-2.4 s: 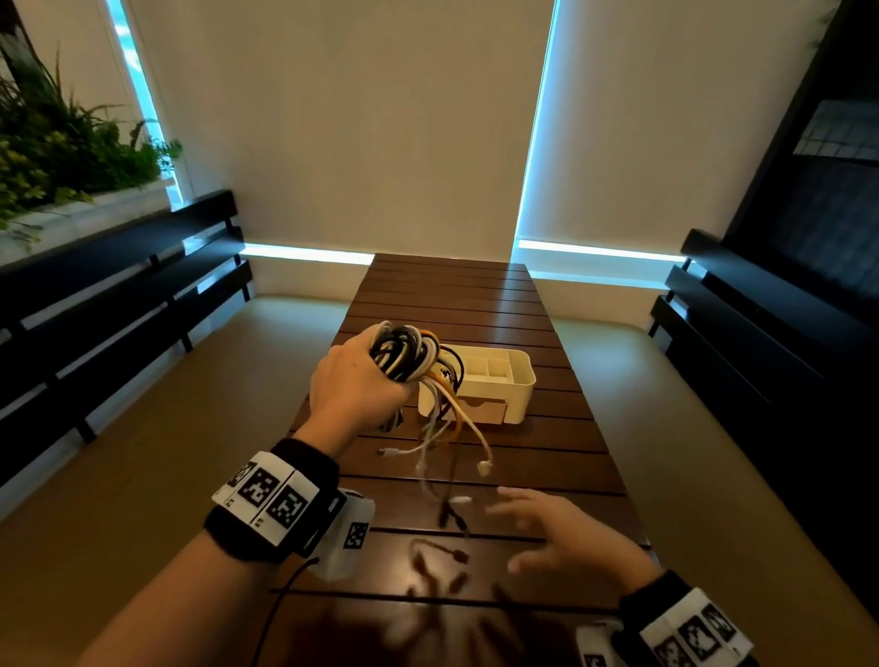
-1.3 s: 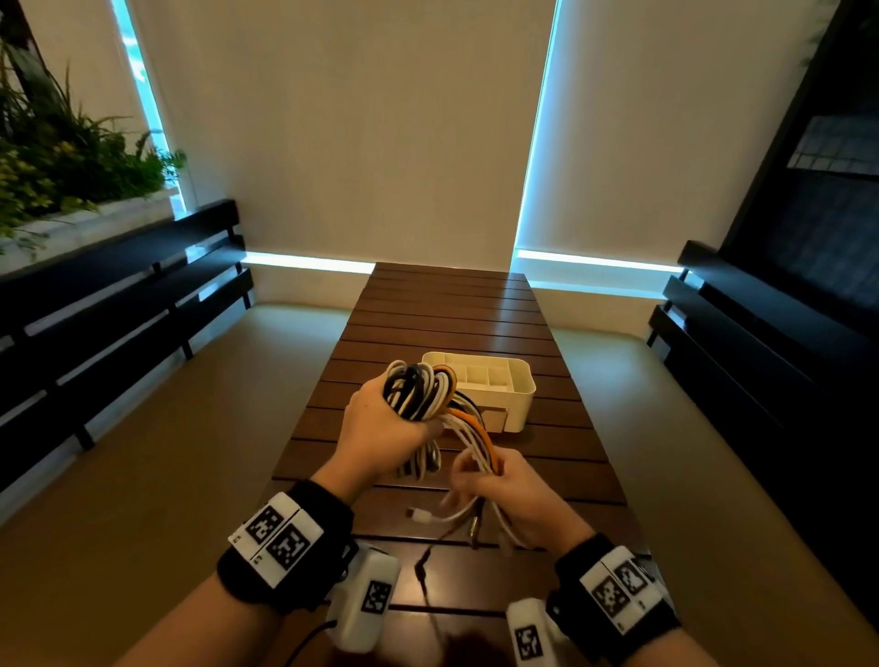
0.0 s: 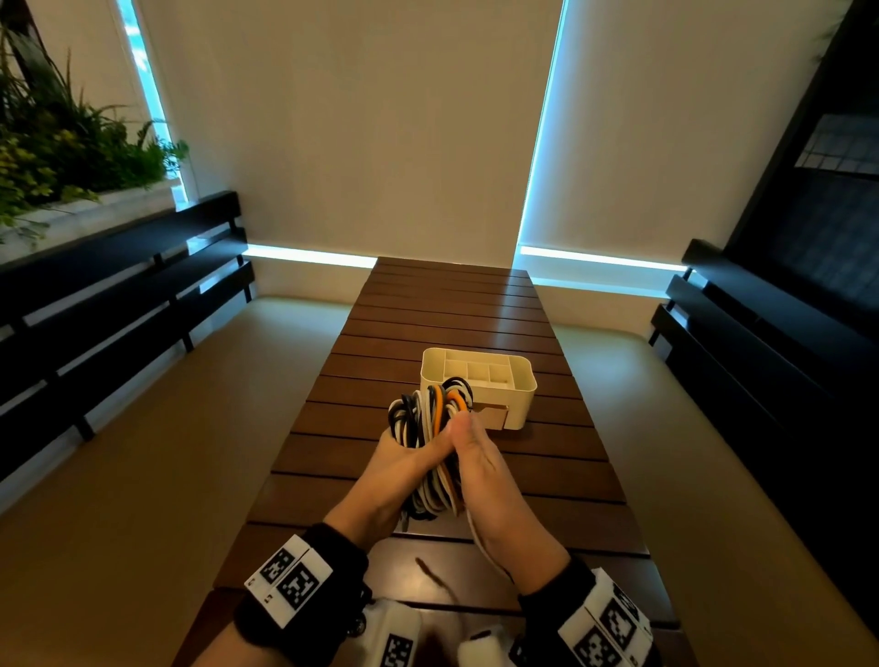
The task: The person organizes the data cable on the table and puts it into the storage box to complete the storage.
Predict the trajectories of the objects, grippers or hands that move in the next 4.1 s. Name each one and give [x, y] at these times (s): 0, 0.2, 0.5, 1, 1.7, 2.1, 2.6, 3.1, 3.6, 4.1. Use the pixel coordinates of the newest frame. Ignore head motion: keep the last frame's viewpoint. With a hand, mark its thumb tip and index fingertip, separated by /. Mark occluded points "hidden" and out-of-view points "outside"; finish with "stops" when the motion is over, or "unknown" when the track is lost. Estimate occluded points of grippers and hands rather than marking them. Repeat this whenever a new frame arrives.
bundle of coiled data cables: [429, 433] [433, 432] [436, 437] [428, 426] [406, 391] [396, 385] [412, 418] [420, 429] [421, 429] [401, 419]
left hand: [457, 424]/[464, 413] [467, 448]/[462, 413] [475, 468]/[459, 414] [460, 446]/[451, 415] [432, 402]/[405, 366] [429, 393]/[406, 372] [453, 427]/[437, 411] [454, 437]/[448, 421] [464, 445]/[460, 427] [437, 418]/[427, 411]
right hand: [455, 412]/[436, 393] [463, 409]/[431, 405] [478, 404]/[413, 407] [500, 393]/[455, 379] [469, 459]/[456, 570] [449, 524]/[409, 501] [463, 433]/[467, 423] [459, 443]/[452, 426] [450, 447]/[435, 438] [510, 425]/[501, 403]

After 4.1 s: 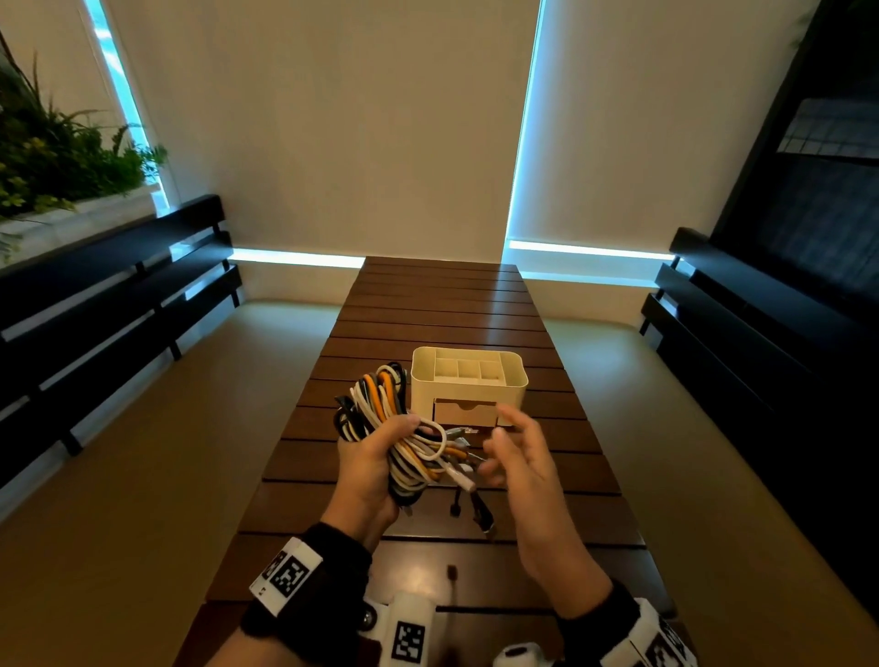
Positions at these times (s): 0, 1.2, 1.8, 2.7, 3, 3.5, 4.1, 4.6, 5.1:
bundle of coiled data cables: [389, 424] [411, 454] [432, 437] [503, 443] [524, 437] [541, 445] [556, 428] [571, 422] [567, 405]
left hand: [425, 421]/[415, 414] [444, 465]/[434, 450] [480, 453]/[471, 431] [329, 406]/[357, 376] [494, 384]/[519, 388] [491, 368]/[525, 364] [511, 441]/[521, 423] [561, 464]/[565, 436] [551, 439]/[556, 418]
right hand: [499, 425]/[489, 402] [474, 420]/[464, 410] [426, 456]/[437, 407] [436, 455]/[455, 414] [476, 451]/[491, 421] [500, 463]/[495, 433] [511, 432]/[508, 428] [564, 439]/[529, 406] [540, 396]/[521, 396]

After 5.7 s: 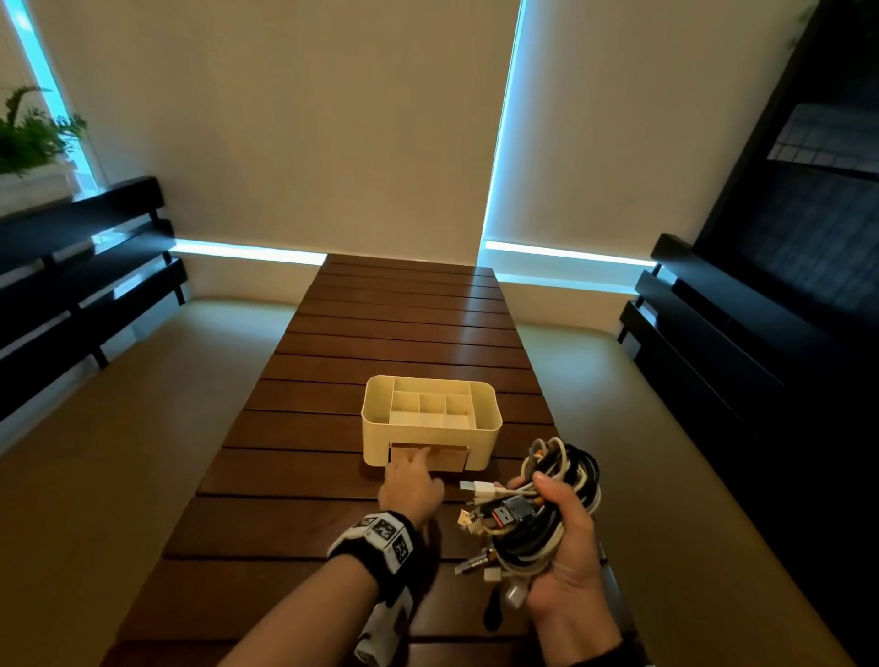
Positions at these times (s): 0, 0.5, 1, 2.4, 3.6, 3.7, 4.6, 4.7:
bundle of coiled data cables: [536, 512] [543, 545] [549, 574] [427, 648] outside outside outside outside
cream compartment storage box: [431, 421] [431, 428] [430, 435] [417, 605] stops
small pinkish-brown drawer: [431, 458] [438, 471] [444, 484] outside outside outside outside outside

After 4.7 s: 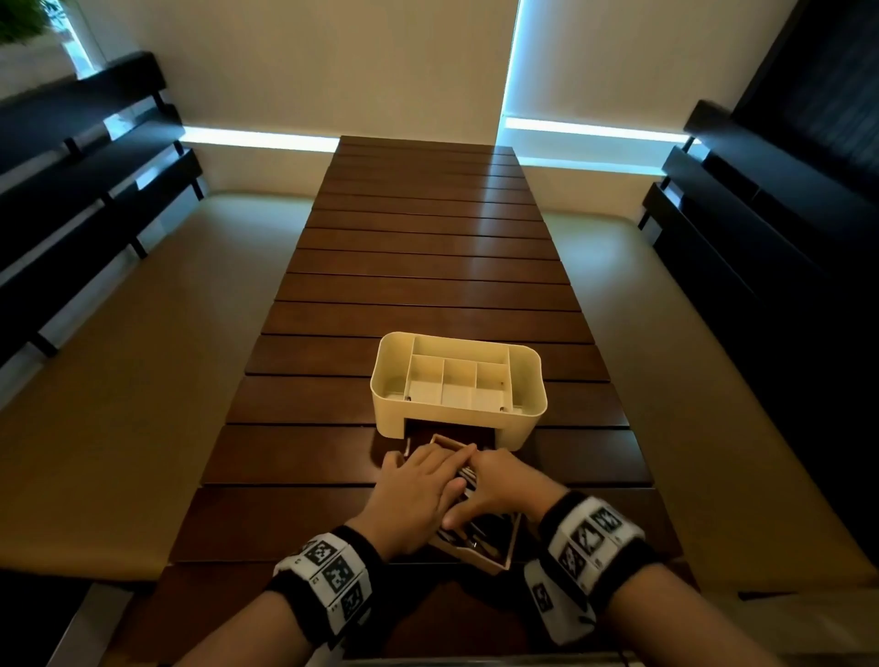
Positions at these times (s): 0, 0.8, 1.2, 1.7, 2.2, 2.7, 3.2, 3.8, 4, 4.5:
bundle of coiled data cables: [486, 527] [483, 504] [482, 504] [478, 499] [478, 497] [490, 493] [472, 482] [475, 490] [476, 489] [474, 477]
left hand: [464, 477]/[473, 439] [467, 460]/[466, 453] [463, 466]/[460, 467] [451, 475]/[447, 468] [454, 477]/[468, 439] [481, 492]/[485, 484] [486, 501]/[506, 471] [491, 508]/[501, 492] [492, 501]/[502, 487] [494, 501]/[495, 458]
right hand: [442, 524]/[447, 463] [515, 475]/[523, 482] [523, 507]/[501, 479] [500, 502]/[505, 493] [500, 510]/[491, 488] [498, 512]/[524, 443] [488, 520]/[503, 464] [503, 488]/[504, 492] [496, 490]/[504, 494] [496, 525]/[507, 508]

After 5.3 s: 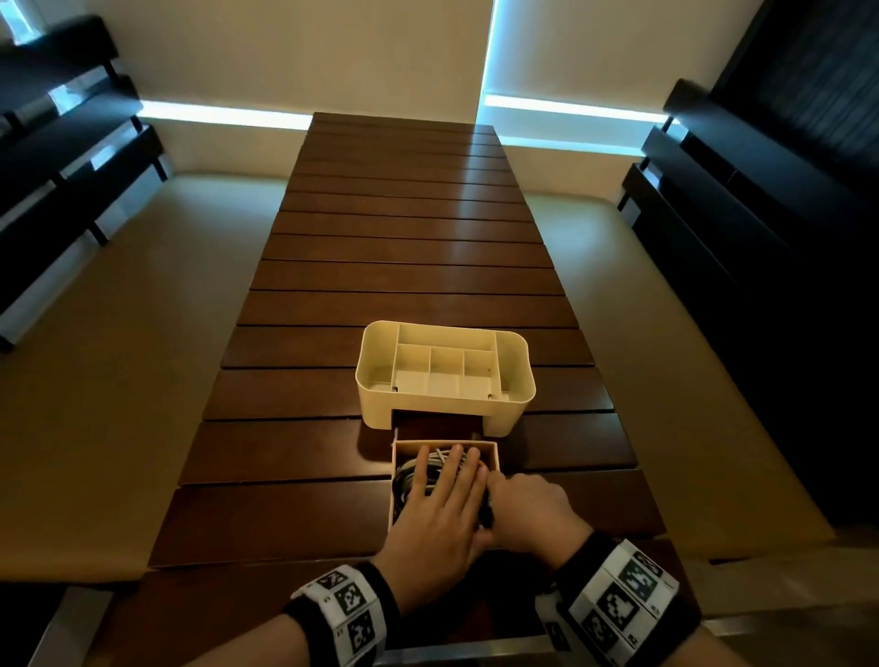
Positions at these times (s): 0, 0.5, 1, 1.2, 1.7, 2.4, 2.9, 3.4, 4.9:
bundle of coiled data cables: [437, 474] [441, 481] [437, 468] [477, 480] [466, 477] [439, 472] [432, 476] [431, 469] [429, 318]
cream compartment storage box: [445, 377] [441, 377] [443, 397] [440, 411] [438, 410] [434, 415] [435, 425] [440, 420] [432, 292]
small pinkish-brown drawer: [445, 488] [449, 493] [446, 485] [448, 482] [442, 480] [437, 483] [429, 483] [438, 476] [428, 326]
left hand: [498, 534]/[475, 479] [483, 560]/[476, 473] [468, 539]/[475, 457] [468, 533]/[469, 450] [461, 504]/[465, 457] [414, 489]/[410, 426] [408, 487]/[395, 453] [405, 478]/[382, 432] [396, 322]/[367, 277]
right hand: [481, 524]/[487, 481] [459, 394]/[469, 324] [473, 436]/[440, 343] [473, 453]/[438, 356] [463, 455]/[439, 353] [462, 465]/[433, 360] [456, 491]/[438, 370] [459, 484]/[506, 412] [459, 327]/[516, 261]

